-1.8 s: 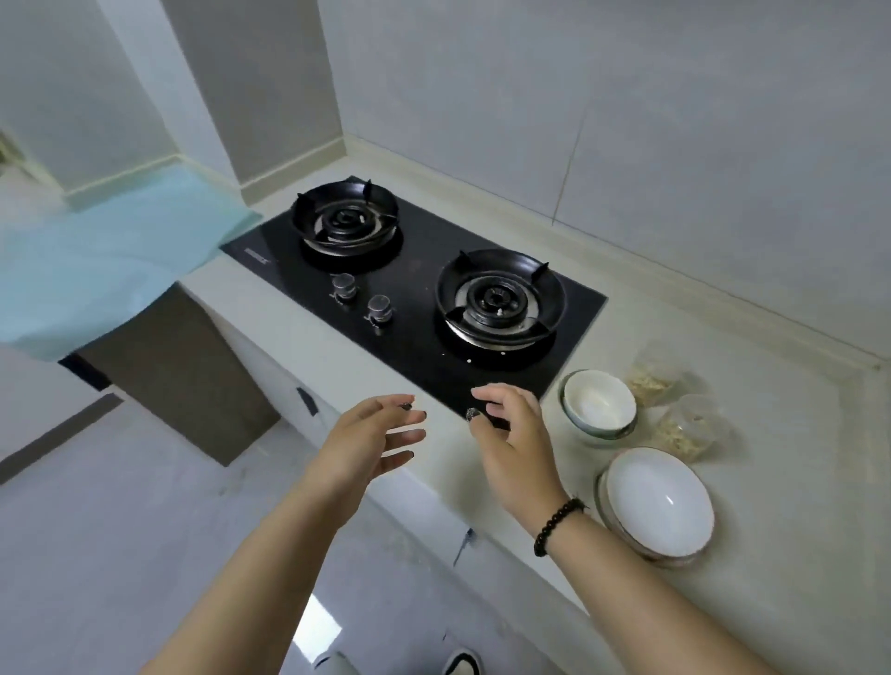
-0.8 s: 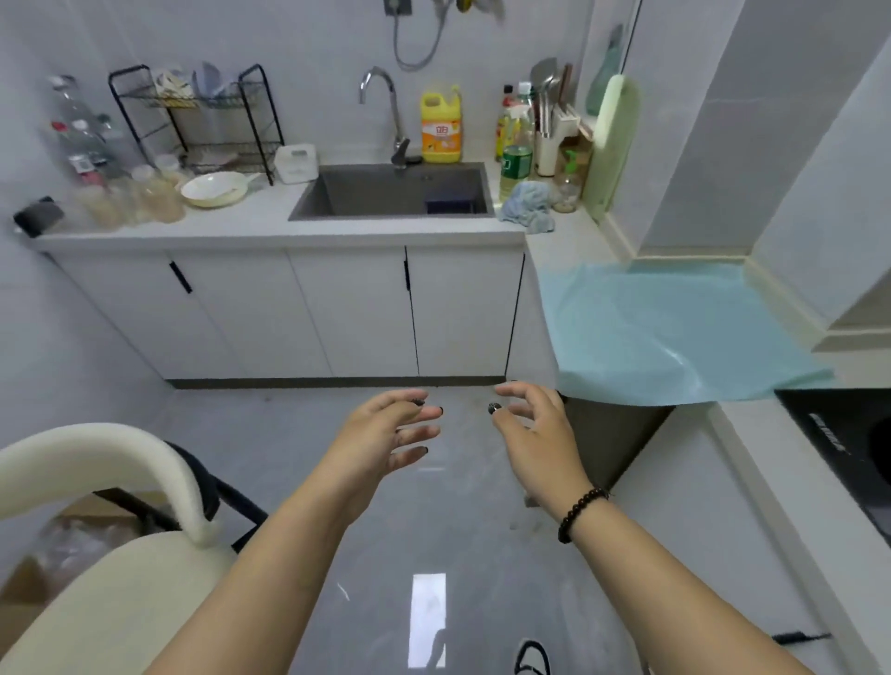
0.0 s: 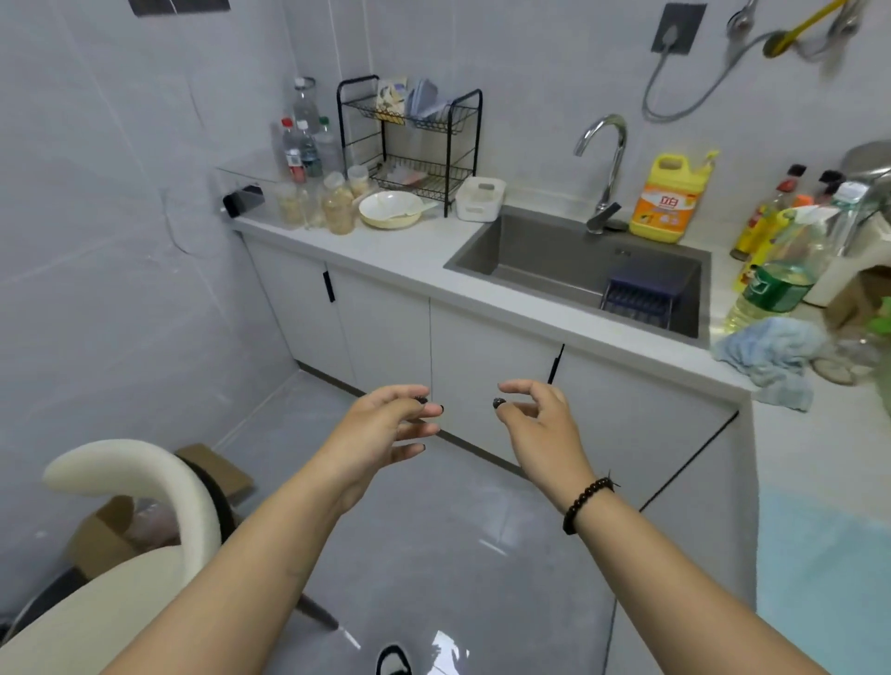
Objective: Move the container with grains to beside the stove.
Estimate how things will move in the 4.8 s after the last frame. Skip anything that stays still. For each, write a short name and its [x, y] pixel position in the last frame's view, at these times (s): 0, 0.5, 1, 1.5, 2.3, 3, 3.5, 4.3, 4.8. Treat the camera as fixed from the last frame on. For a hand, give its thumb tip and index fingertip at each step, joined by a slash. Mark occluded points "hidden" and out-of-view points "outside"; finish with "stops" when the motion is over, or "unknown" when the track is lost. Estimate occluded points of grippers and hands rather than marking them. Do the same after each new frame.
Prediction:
large clear jar of oats: [290, 206] [290, 206] [290, 206] [290, 206] [291, 200] [302, 131] [365, 171] [371, 164] [374, 164]
left hand: [419, 404]/[430, 393] [313, 266]/[325, 261] [304, 204]/[312, 202] [304, 162]/[310, 160] [290, 192]/[304, 189] [297, 121]/[301, 114] [351, 134]/[356, 136] [327, 168]/[322, 159] [339, 175]/[334, 166]
right hand: [502, 397]/[498, 385] [378, 255]/[378, 248] [355, 203]/[355, 197] [348, 160]/[348, 155] [313, 150]/[313, 143] [303, 142]/[309, 111] [352, 173]/[365, 159] [355, 167]/[373, 157] [359, 168]/[376, 155]

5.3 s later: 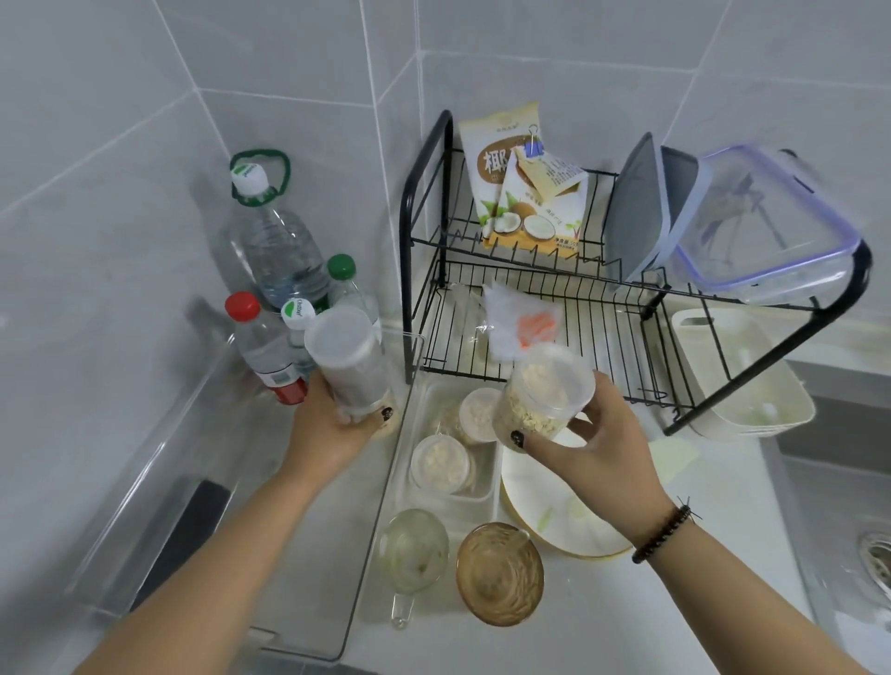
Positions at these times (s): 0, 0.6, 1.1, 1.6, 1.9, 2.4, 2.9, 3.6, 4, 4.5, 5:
large clear jar of oats: [543, 398] [301, 432] [517, 391] outside outside hidden hidden hidden hidden hidden hidden
small clear jar of oats: [373, 416] [367, 435] [358, 465] [615, 547] outside hidden hidden hidden hidden hidden hidden
clear jar of dark grains: [348, 359] [282, 308] [404, 376] [786, 593] outside hidden hidden hidden hidden hidden hidden
left hand: [385, 417]/[347, 369] [305, 482]/[305, 419] [393, 508]/[377, 376] [643, 561]/[605, 437] outside unknown
right hand: [516, 440]/[548, 376] [291, 484]/[277, 336] [509, 409]/[458, 316] outside/[807, 531] outside unknown

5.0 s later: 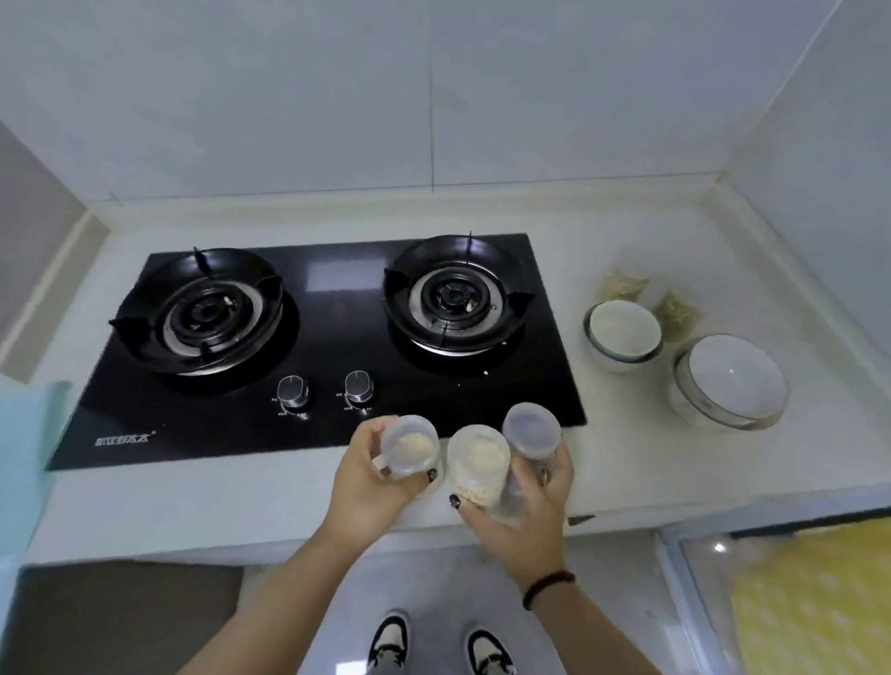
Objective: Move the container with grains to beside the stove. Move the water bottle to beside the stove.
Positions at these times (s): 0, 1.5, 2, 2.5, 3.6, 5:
large clear jar of oats: [476, 466] [468, 502] [468, 502] hidden hidden hidden
clear jar of dark grains: [532, 438] [552, 453] hidden hidden hidden hidden
left hand: [431, 481]/[404, 429] [376, 500]/[340, 468] outside unknown
right hand: [454, 509]/[489, 440] [453, 512]/[426, 462] outside unknown

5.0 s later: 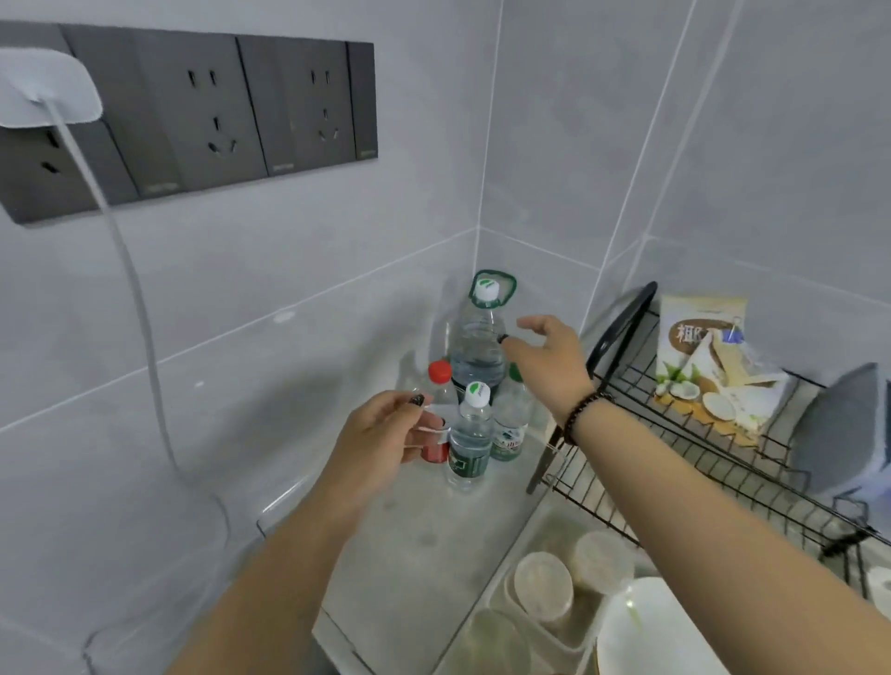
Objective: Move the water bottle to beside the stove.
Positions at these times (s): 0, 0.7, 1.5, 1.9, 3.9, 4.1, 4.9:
large water bottle with green handle: [479, 348] [482, 350] [495, 286] [508, 257] [410, 439] [448, 462] outside
small water bottle with white cap and green label: [471, 437] [471, 437] [471, 437] [471, 437] [560, 437] [607, 509] outside
left hand: [416, 403]/[433, 402] [424, 351]/[442, 346] [456, 350]/[439, 323] [504, 339]/[465, 247] [425, 457]/[455, 405] [463, 533]/[506, 466] outside
right hand: [504, 332]/[517, 317] [452, 339]/[487, 308] [471, 249]/[512, 216] [484, 174]/[535, 121] [580, 400]/[605, 388] [648, 442]/[629, 432] unknown

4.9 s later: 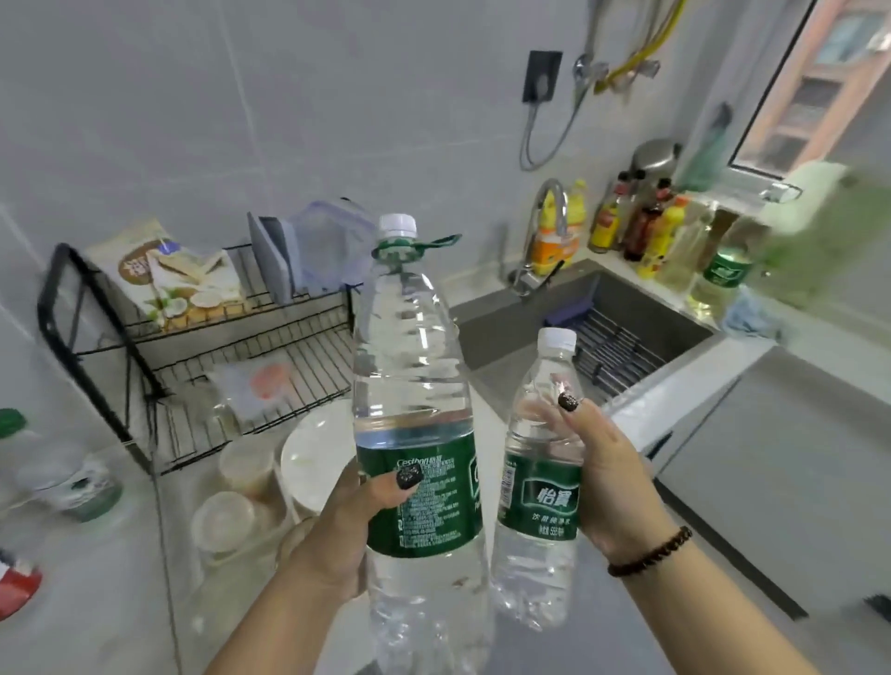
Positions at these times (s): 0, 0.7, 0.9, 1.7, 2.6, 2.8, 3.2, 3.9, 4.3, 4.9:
large water bottle with green handle: [416, 452] outside outside outside hidden hidden hidden hidden hidden outside
small water bottle with white cap and green label: [542, 480] outside outside outside hidden hidden hidden hidden hidden hidden
left hand: [422, 531]/[451, 452] outside outside outside unknown
right hand: [547, 414]/[526, 404] outside outside outside unknown

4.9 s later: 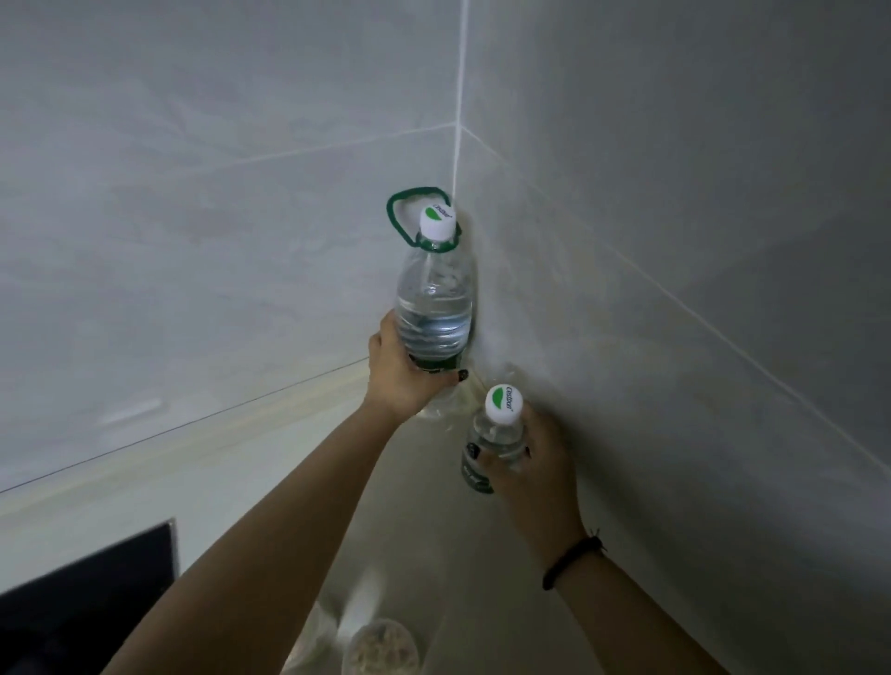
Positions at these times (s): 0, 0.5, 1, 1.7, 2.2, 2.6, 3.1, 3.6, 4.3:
small water bottle with white cap and green label: [491, 443] [464, 386] [467, 386] [467, 386] [467, 386] [467, 386] hidden hidden hidden
left hand: [467, 374]/[413, 314] [426, 382]/[402, 327] [427, 400]/[436, 406] [394, 425]/[418, 435] outside unknown
right hand: [473, 455]/[488, 420] [459, 389]/[468, 343] [466, 446]/[476, 413] [510, 450]/[496, 448] outside unknown

